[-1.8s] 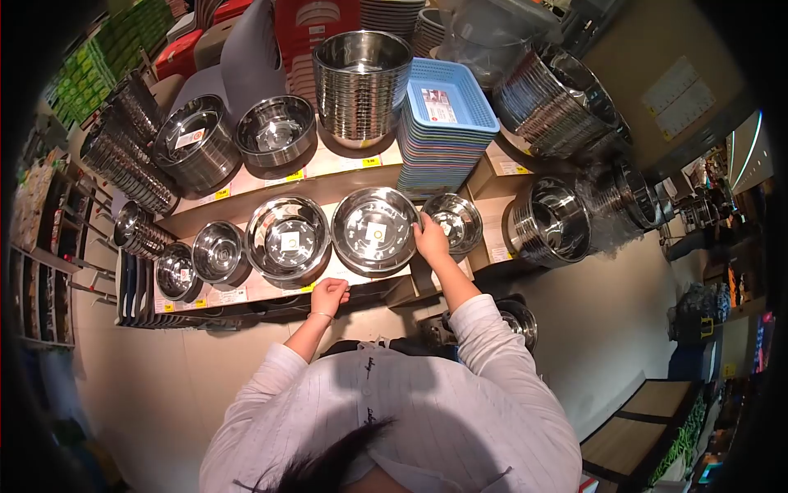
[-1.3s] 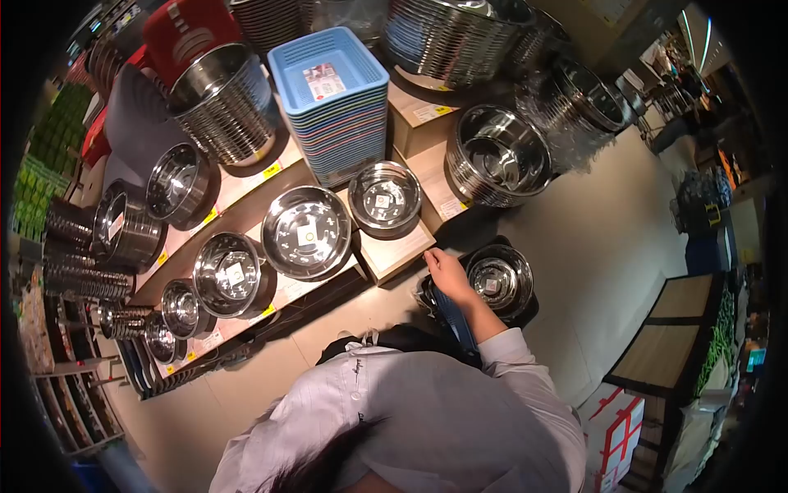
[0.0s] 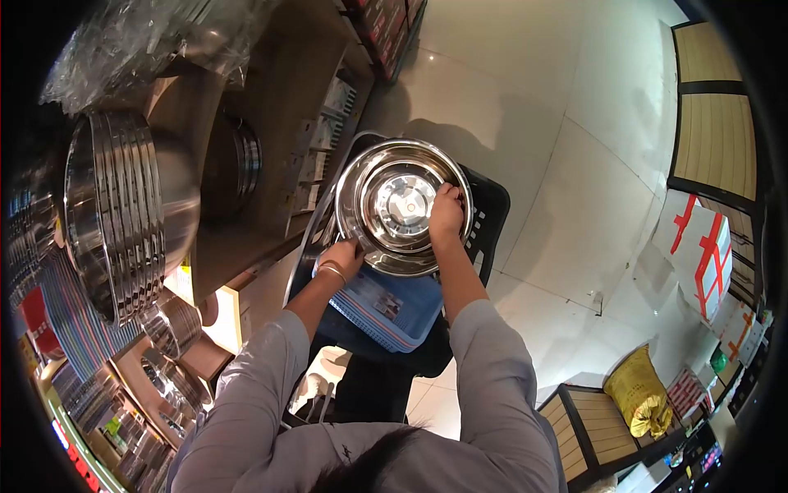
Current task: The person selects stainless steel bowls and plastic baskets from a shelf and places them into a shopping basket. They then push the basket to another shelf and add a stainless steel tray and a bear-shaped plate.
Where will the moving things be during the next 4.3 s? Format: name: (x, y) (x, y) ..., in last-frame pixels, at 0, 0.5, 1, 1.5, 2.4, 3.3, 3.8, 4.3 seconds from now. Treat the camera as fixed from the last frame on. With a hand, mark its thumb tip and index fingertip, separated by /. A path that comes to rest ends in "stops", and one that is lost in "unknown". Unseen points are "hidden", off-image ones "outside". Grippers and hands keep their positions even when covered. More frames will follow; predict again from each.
stainless steel bowl with label: (404, 203) (398, 209) (376, 266) (220, 439) (171, 385) (173, 374) (175, 376) (164, 373)
left hand: (362, 252)/(357, 251) (365, 244)/(357, 243) (322, 276)/(306, 277) (198, 440)/(199, 434) (185, 427)/(186, 425) (184, 411)/(198, 412) (196, 414)/(209, 414) (317, 265)/(312, 263)
right hand: (446, 200)/(452, 190) (434, 213)/(440, 201) (436, 288)/(449, 275) outside (153, 382)/(139, 373) (154, 370)/(137, 360) (190, 399)/(187, 392) (426, 252)/(431, 245)

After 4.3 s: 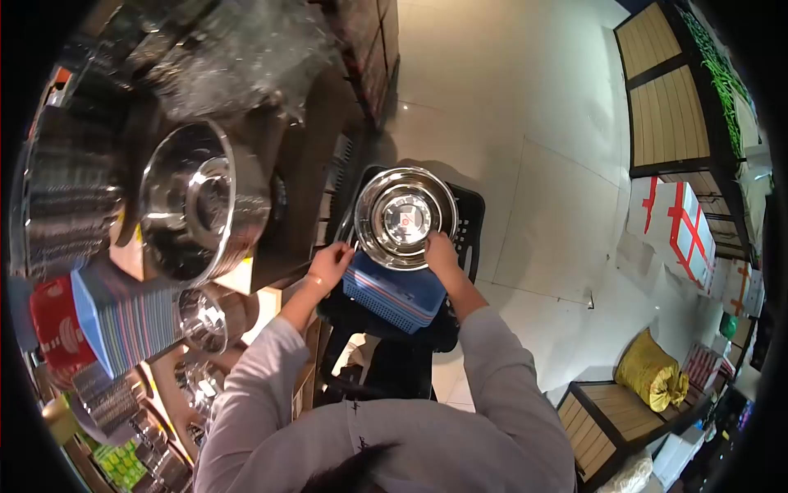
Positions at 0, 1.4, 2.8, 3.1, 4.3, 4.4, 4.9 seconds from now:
stainless steel bowl with label: (406, 218) (396, 229) (219, 414) (202, 413) (207, 384) stops
left hand: (352, 252)/(347, 254) (373, 243)/(360, 232) (222, 442)/(205, 439) (212, 439)/(194, 440) (202, 409)/(193, 406) (203, 403)/(190, 399) (205, 381)/(198, 367)
right hand: (427, 245)/(430, 241) (429, 231)/(430, 217) (218, 403)/(203, 388) (191, 406)/(177, 395) (203, 380)/(191, 366) (205, 382)/(195, 368) (376, 297)/(376, 295)

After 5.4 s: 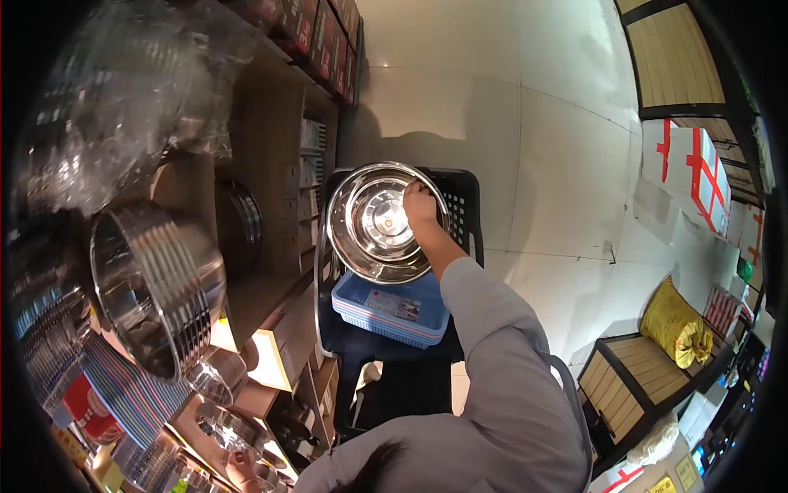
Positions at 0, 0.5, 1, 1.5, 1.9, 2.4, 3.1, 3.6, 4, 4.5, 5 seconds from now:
stainless steel bowl with label: (388, 217) (386, 217) (387, 215) (387, 219) (382, 255) (310, 401) (236, 424) (230, 415) (230, 413) (228, 429) (230, 431)
left hand: (245, 452)/(239, 453) (357, 250)/(352, 247) (369, 255)/(363, 233) (364, 255)/(349, 234) (340, 300)/(302, 273) (290, 468)/(255, 452) (258, 471)/(248, 468) (252, 463)/(246, 461) (252, 456)/(253, 459) (242, 460)/(245, 462) (341, 312)/(334, 306)
right hand: (413, 199)/(416, 184) (416, 194)/(417, 184) (416, 202)/(418, 193) (417, 221)/(426, 207) (439, 274)/(447, 260) (381, 440)/(387, 428) (242, 445)/(213, 430) (226, 430)/(203, 418) (224, 430)/(203, 418) (266, 396)/(266, 391) (410, 260)/(417, 252)

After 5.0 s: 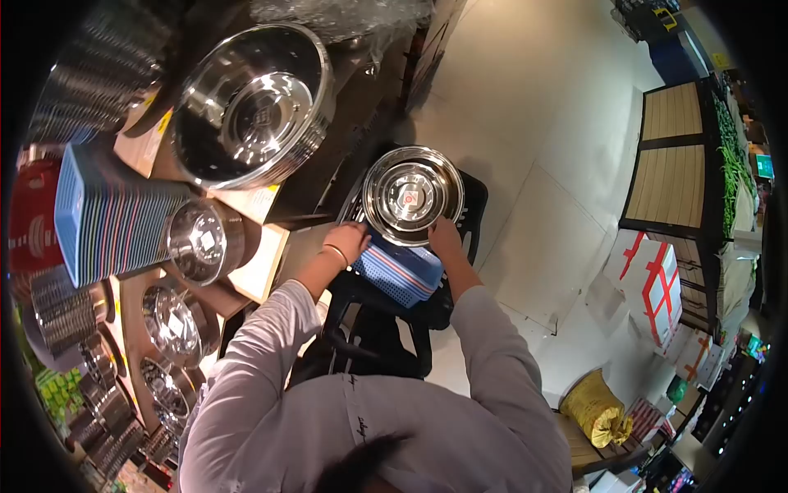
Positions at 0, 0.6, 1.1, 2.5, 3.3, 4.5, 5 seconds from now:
stainless steel bowl with label: (411, 197) (412, 193) (410, 197) (186, 349) (167, 335) (171, 327) (173, 329)
left hand: (368, 238)/(361, 233) (392, 225)/(389, 218) (392, 231)/(389, 224) (205, 402)/(200, 393) (187, 378)/(186, 372) (183, 364)/(185, 361) (357, 296)/(355, 284)
right hand: (429, 227)/(437, 225) (436, 201)/(444, 200) (437, 207)/(447, 202) (211, 316)/(214, 302) (172, 301)/(170, 292) (211, 323)/(206, 299) (429, 272)/(432, 270)

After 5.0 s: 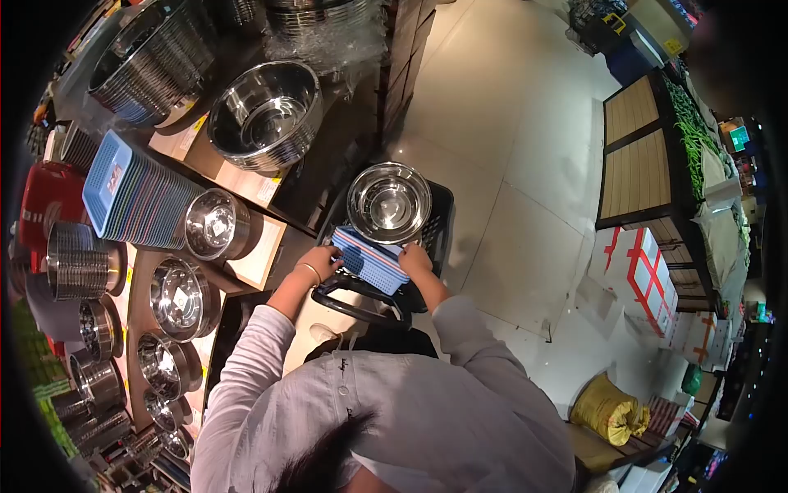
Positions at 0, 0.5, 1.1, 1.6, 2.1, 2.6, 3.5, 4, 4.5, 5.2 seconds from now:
large stainless steel basin: (389, 203) (389, 203) (389, 201) (415, 188) (420, 144) (269, 76) (113, 16) (126, 37) (127, 40) (134, 52)
black wheeled shopping basket: (385, 244) (385, 244) (385, 244) (385, 244) (385, 244) (385, 244) (385, 244) (385, 244) (385, 244) (386, 226)
left hand: (341, 262)/(339, 255) (356, 231)/(355, 223) (350, 217)/(349, 213) (369, 205)/(361, 181) (358, 185)/(320, 157) (224, 145)/(172, 136) (83, 62)/(68, 73) (102, 70)/(83, 90) (99, 76)/(85, 93) (277, 203)/(282, 191)
right hand: (403, 251)/(406, 252) (419, 247)/(423, 245) (414, 230)/(421, 227) (460, 225)/(466, 222) (485, 193)/(503, 177) (350, 111)/(379, 73) (147, 6)/outside (158, 16)/outside (167, 27)/(196, 2) (383, 293)/(391, 291)

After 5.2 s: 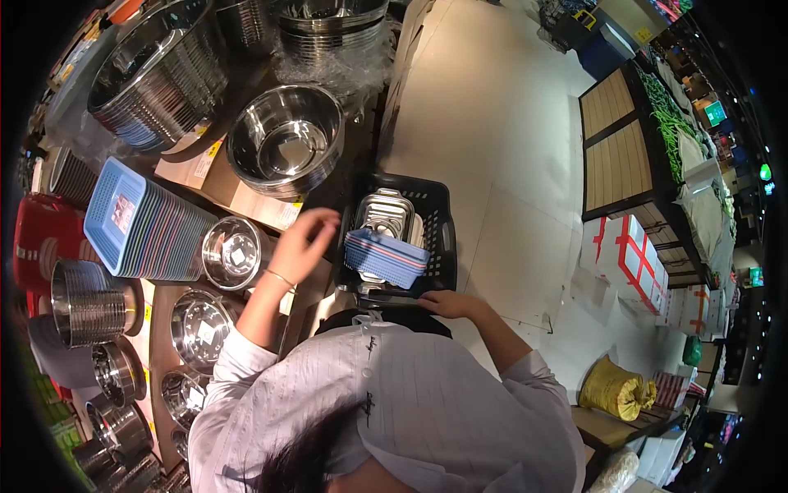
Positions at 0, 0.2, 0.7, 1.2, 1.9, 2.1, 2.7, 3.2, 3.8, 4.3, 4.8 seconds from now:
blue perforated plastic basket: (385, 258) (385, 258) (385, 258) (385, 258) (382, 272) (390, 264) (416, 265) (375, 285) (128, 240) (104, 217) (102, 212)
black wheeled shopping basket: (396, 240) (397, 243) (395, 242) (391, 258) stops
left hand: (330, 230)/(332, 217) (401, 302)/(395, 296) (401, 299)/(390, 302) (380, 305)/(368, 303) (393, 292)/(395, 286) (396, 286)/(398, 280) (403, 301)/(408, 293) (382, 397)/(392, 380) (154, 356)/(136, 349) (104, 292)/(91, 285) (96, 277)/(84, 271)
right hand: (419, 303)/(423, 301) (416, 309)/(424, 311) (412, 314)/(422, 318) (402, 315)/(406, 315) (405, 296)/(409, 292) (411, 296)/(415, 290) (452, 310)/(455, 293) (453, 322)/(457, 316) (190, 269)/(170, 257) (124, 227)/(114, 208) (109, 217)/(108, 189)

